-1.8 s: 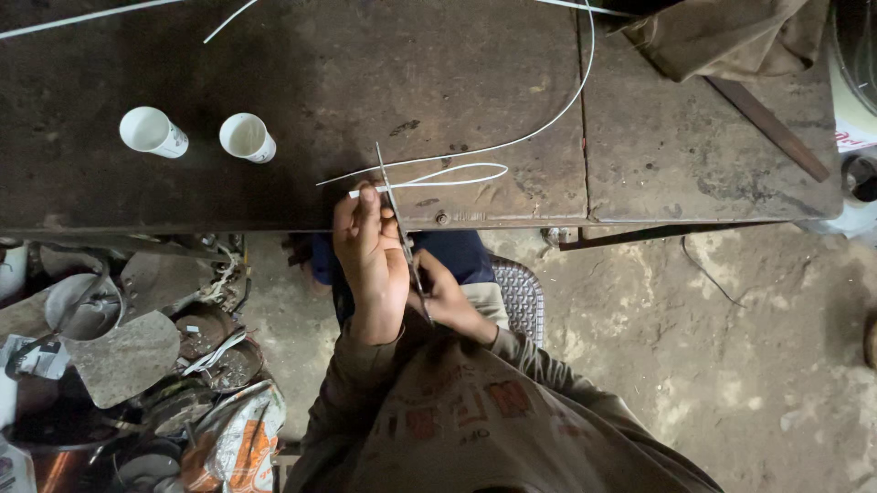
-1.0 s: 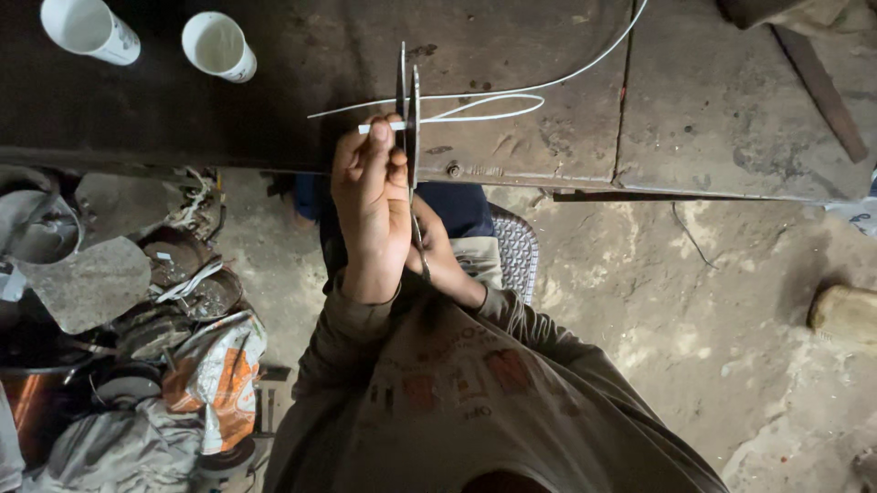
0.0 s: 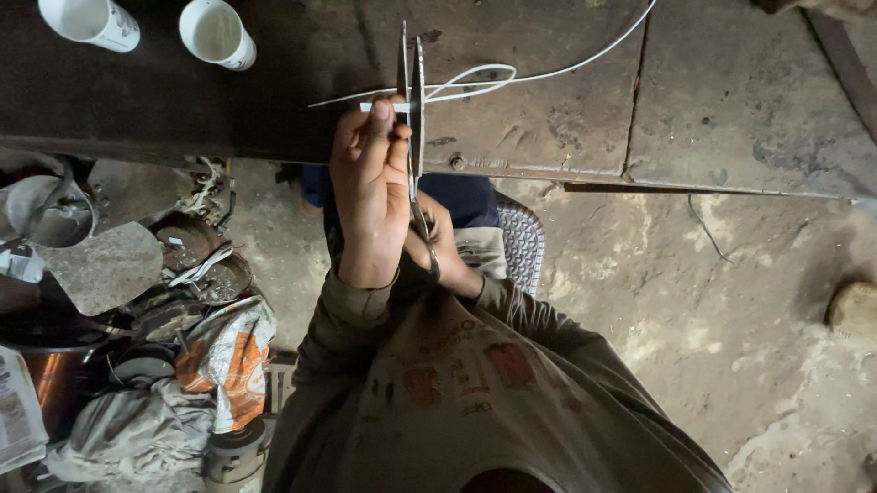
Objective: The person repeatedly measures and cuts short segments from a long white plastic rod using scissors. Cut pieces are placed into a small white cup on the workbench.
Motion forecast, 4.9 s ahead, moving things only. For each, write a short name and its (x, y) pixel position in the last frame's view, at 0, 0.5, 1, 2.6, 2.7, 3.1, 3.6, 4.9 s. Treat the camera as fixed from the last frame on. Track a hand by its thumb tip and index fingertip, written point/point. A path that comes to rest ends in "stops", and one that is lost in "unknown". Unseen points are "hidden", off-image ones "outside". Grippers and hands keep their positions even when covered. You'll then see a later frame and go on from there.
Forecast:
large metal scissors: (415, 153) (418, 151) (419, 219) (462, 253) stops
short bendable white plastic rod: (445, 90) (465, 34) outside outside outside outside outside outside
small white plastic rod segments: hidden (390, 97) (204, 13) hidden hidden hidden hidden hidden
left hand: (376, 116)/(379, 110) (378, 100)/(385, 99) (216, 32)/(197, 18) outside outside outside outside outside
right hand: (394, 225)/(391, 208) (394, 224)/(393, 217) (435, 256)/(447, 254) unknown

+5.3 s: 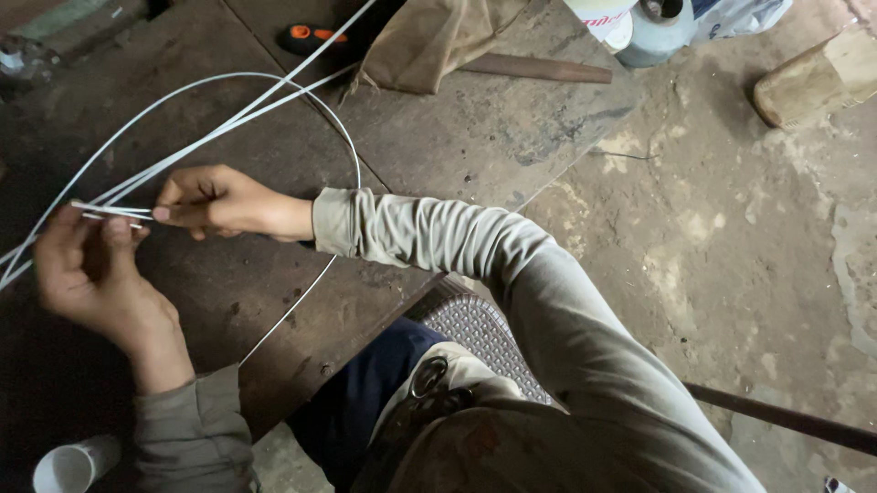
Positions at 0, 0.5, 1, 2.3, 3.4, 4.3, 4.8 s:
short bendable white plastic rod: (144, 215) (149, 218) (144, 220) (153, 228) (185, 226) (50, 209) (77, 205)
left hand: (116, 215)/(77, 204) (117, 217)/(87, 204) (118, 216)/(91, 198) (92, 218)/(69, 211) (133, 213)/(103, 196) outside (18, 215)/outside
right hand: (162, 215)/(164, 223) (163, 218)/(165, 222) (152, 222)/(151, 224) (147, 227)/(142, 222) (148, 222)/(156, 226) (137, 210)/(127, 193) (135, 214)/(122, 189)

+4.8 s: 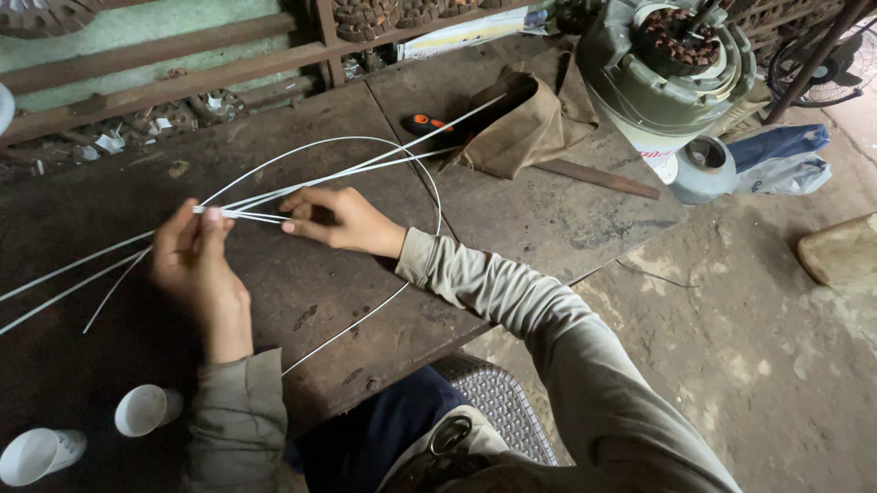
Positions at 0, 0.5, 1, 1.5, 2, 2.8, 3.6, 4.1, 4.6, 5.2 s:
large metal scissors: (444, 455) (444, 455) (444, 455) hidden hidden outside (376, 480) (371, 484) (378, 483) (380, 485)
short bendable white plastic rod: (252, 215) (288, 213) (282, 212) (304, 205) (303, 259) (274, 485) (298, 453) (297, 446) (302, 451) hidden
left hand: (212, 213)/(193, 204) (267, 208)/(241, 190) (284, 213)/(281, 203) (274, 206)/(271, 203) (273, 264)/(267, 254) (273, 488)/(266, 488) (315, 476)/(307, 472) (316, 476)/(308, 470) (326, 476)/(316, 474) (332, 474)/(321, 474)
right hand: (289, 230)/(286, 211) (291, 216)/(288, 218) (297, 216)/(288, 212) (418, 473)/(408, 457) (438, 476)/(425, 462) outside outside outside outside outside

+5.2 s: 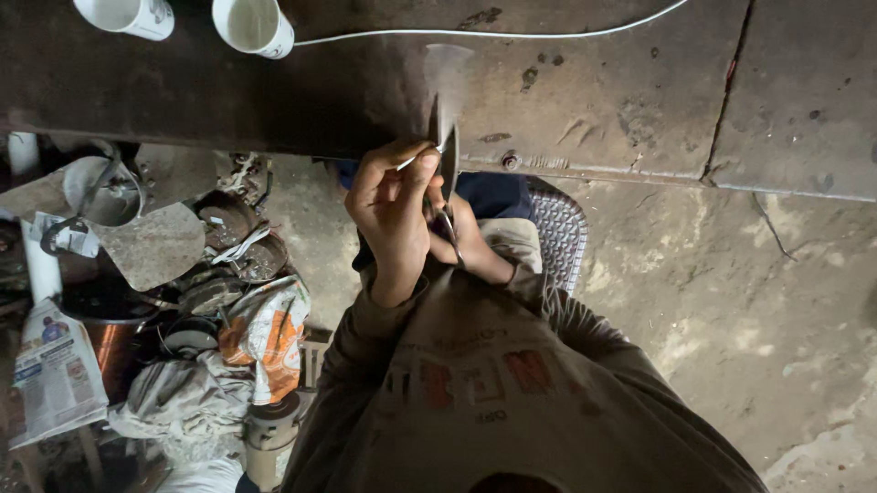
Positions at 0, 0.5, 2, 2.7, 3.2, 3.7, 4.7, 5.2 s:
large metal scissors: (445, 194) (441, 186) (417, 203) (397, 212) hidden hidden (407, 401) (407, 401)
short bendable white plastic rod: hidden hidden (585, 78) (585, 78) (585, 78) (496, 132) (301, 295) (301, 108)
small white plastic rod segments: (417, 157) (415, 159) (227, 29) (291, 20) hidden hidden hidden hidden
left hand: (429, 161)/(419, 153) (431, 163)/(420, 154) (245, 36)/(229, 28) (246, 1)/outside (538, 117)/(563, 98) (562, 128)/(558, 115) (385, 192)/(371, 186) (341, 50)/(317, 5)
right hand: (417, 232)/(428, 217) (423, 229)/(435, 216) (416, 240)/(425, 228) (404, 239)/(424, 231) (404, 245)/(399, 178) (507, 275)/(489, 243) (368, 187)/(380, 183) (367, 40)/(375, 43)

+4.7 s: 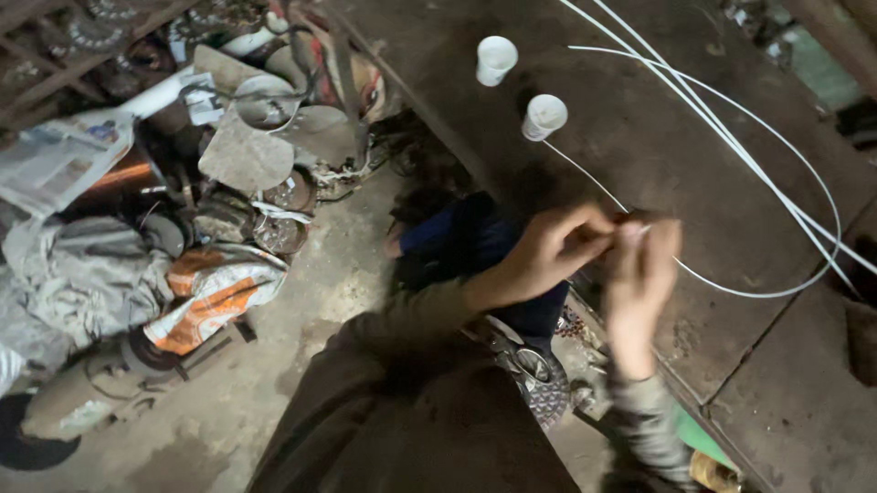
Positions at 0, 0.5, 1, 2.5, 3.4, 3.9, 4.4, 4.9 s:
short bendable white plastic rod: (636, 230) (645, 171) (648, 177) (645, 166) (645, 164) (640, 173) (639, 167) (646, 173)
left hand: (606, 243)/(603, 233) (643, 170)/(649, 148) (648, 166)/(655, 151) (644, 148)/(645, 130) (642, 142)/(645, 127) (641, 138)/(642, 127) (646, 137)/(649, 124) (643, 145)/(646, 130)
right hand: (633, 228)/(626, 233) (649, 178)/(642, 183) (653, 180)/(661, 185) (656, 174)/(657, 172) (658, 167)/(656, 171) (656, 170)/(652, 177) (650, 170)/(649, 175) (659, 168)/(649, 172)

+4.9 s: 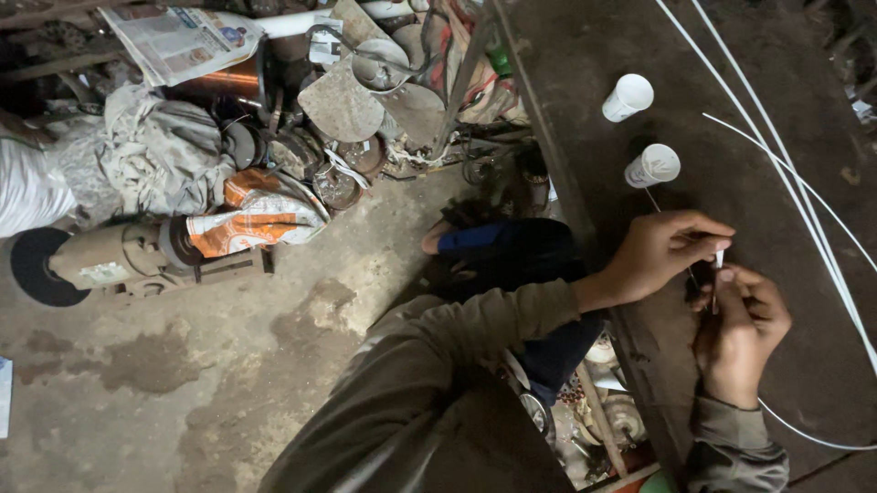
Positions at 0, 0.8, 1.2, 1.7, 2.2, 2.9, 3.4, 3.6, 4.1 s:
large metal scissors: (532, 407) (532, 407) (532, 407) (532, 407) (535, 405) (539, 403) (593, 356) (585, 344) (600, 316)
short bendable white plastic rod: (718, 271) (716, 278) (726, 272) (721, 310) (721, 319) (668, 249) (668, 254) (659, 273) (654, 299)
left hand: (719, 248)/(727, 235) (724, 258)/(732, 243) (729, 264)/(729, 252) (716, 313)/(713, 314) (713, 306)/(716, 302) (630, 238)/(634, 234) (641, 241)/(648, 244) (641, 260)/(641, 261) (637, 287)/(639, 284)
right hand: (726, 275)/(715, 275) (725, 274)/(716, 266) (730, 275)/(719, 273) (724, 319)/(722, 324) (518, 405)/(522, 404) (511, 433)/(521, 420) (532, 395)/(566, 375) (522, 375)/(559, 351) (540, 323)/(568, 305)

